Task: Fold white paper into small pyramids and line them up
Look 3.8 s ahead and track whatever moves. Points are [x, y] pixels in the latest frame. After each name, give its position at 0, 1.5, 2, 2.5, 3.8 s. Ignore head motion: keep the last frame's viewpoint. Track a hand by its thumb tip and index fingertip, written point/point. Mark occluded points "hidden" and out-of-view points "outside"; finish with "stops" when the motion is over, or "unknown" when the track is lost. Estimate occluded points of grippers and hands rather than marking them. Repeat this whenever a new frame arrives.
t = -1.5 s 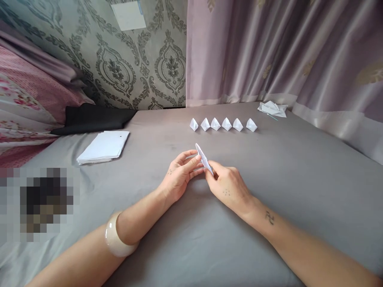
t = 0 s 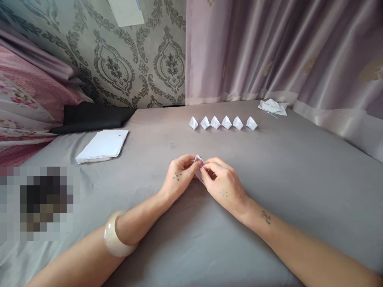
folded white paper pyramid: [199, 167] [182, 122] [185, 124] [185, 124] [184, 120]
left hand: [204, 161]/[204, 162] [162, 130]/[171, 142] [160, 130]/[171, 142] [169, 144]/[172, 141] [183, 130]/[185, 127]
right hand: [203, 169]/[201, 174] [183, 127]/[182, 131] [184, 137]/[183, 134] [203, 172]/[196, 175] [204, 171]/[197, 175]

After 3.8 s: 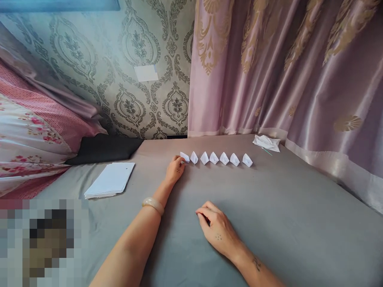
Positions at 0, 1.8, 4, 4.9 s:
white paper sheet: [111, 179] hidden [182, 195] [198, 200]
right hand: [202, 213]/[195, 217] [200, 214]/[194, 216] [199, 282]/[178, 250] [218, 214]/[200, 205]

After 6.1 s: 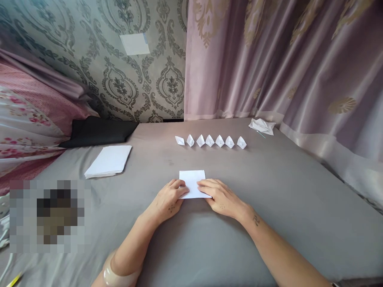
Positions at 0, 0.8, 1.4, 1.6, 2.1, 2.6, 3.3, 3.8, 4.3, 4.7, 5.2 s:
left hand: [180, 196]/[190, 193] [181, 180]/[179, 186] [181, 182]/[177, 186] [184, 183]/[186, 180] [190, 186]/[190, 187] [187, 179]/[191, 180] [183, 182]/[193, 180] [186, 185]/[194, 181] [187, 186]/[189, 186] [187, 180]/[187, 184] [187, 178]/[186, 186]
right hand: [207, 195]/[196, 192] [204, 179]/[207, 186] [205, 181]/[208, 186] [204, 181]/[202, 181] [199, 187]/[195, 183] [202, 182]/[198, 179] [205, 180]/[194, 180] [211, 187]/[194, 179] [202, 188]/[198, 190] [200, 178]/[205, 186] [199, 176]/[206, 185]

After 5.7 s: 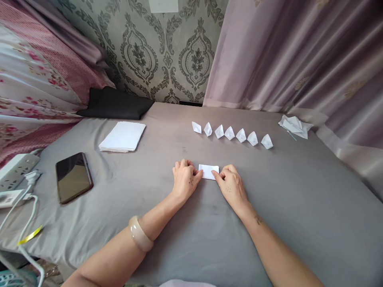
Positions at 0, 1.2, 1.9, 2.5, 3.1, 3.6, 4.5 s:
white paper sheet: [208, 171] [210, 172] [209, 173] [210, 172] [204, 165] [194, 165] [193, 163]
left hand: [200, 170]/[197, 178] [194, 187]/[205, 178] [193, 183]/[200, 181] [201, 176]/[198, 164] [194, 171]/[200, 162] [188, 163]/[188, 158] [188, 173]/[190, 175]
right hand: [213, 171]/[220, 181] [205, 189]/[204, 175] [212, 187]/[214, 181] [214, 180]/[216, 173] [212, 170]/[207, 172] [204, 175]/[199, 179] [204, 173]/[202, 174]

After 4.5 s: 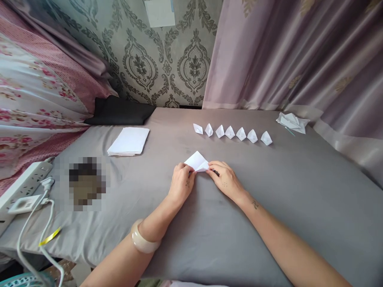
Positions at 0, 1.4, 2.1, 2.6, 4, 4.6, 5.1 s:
left hand: [193, 172]/[195, 173] [194, 170]/[194, 174] [191, 176]/[197, 179] [182, 172]/[186, 174] [196, 174]/[197, 177] [197, 169]/[195, 173] [197, 170]/[195, 173]
right hand: [208, 171]/[206, 172] [209, 170]/[210, 174] [204, 179]/[195, 175] [198, 182]/[197, 170] [207, 184]/[199, 181] [210, 184]/[199, 181] [214, 185]/[197, 178]

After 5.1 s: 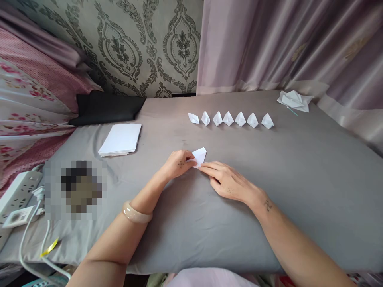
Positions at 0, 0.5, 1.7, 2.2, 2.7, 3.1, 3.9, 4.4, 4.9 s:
left hand: [196, 162]/[195, 165] [194, 161]/[189, 164] [206, 188]/[200, 167] [189, 168]/[187, 159] [192, 161]/[187, 155] [193, 162]/[193, 155] stops
right hand: [215, 177]/[197, 172] [213, 177]/[197, 173] [209, 176]/[195, 172] [206, 173]/[196, 173] [201, 154]/[196, 148] [206, 160]/[203, 155] [203, 162]/[201, 152] [203, 163]/[197, 154] [203, 164]/[196, 156]

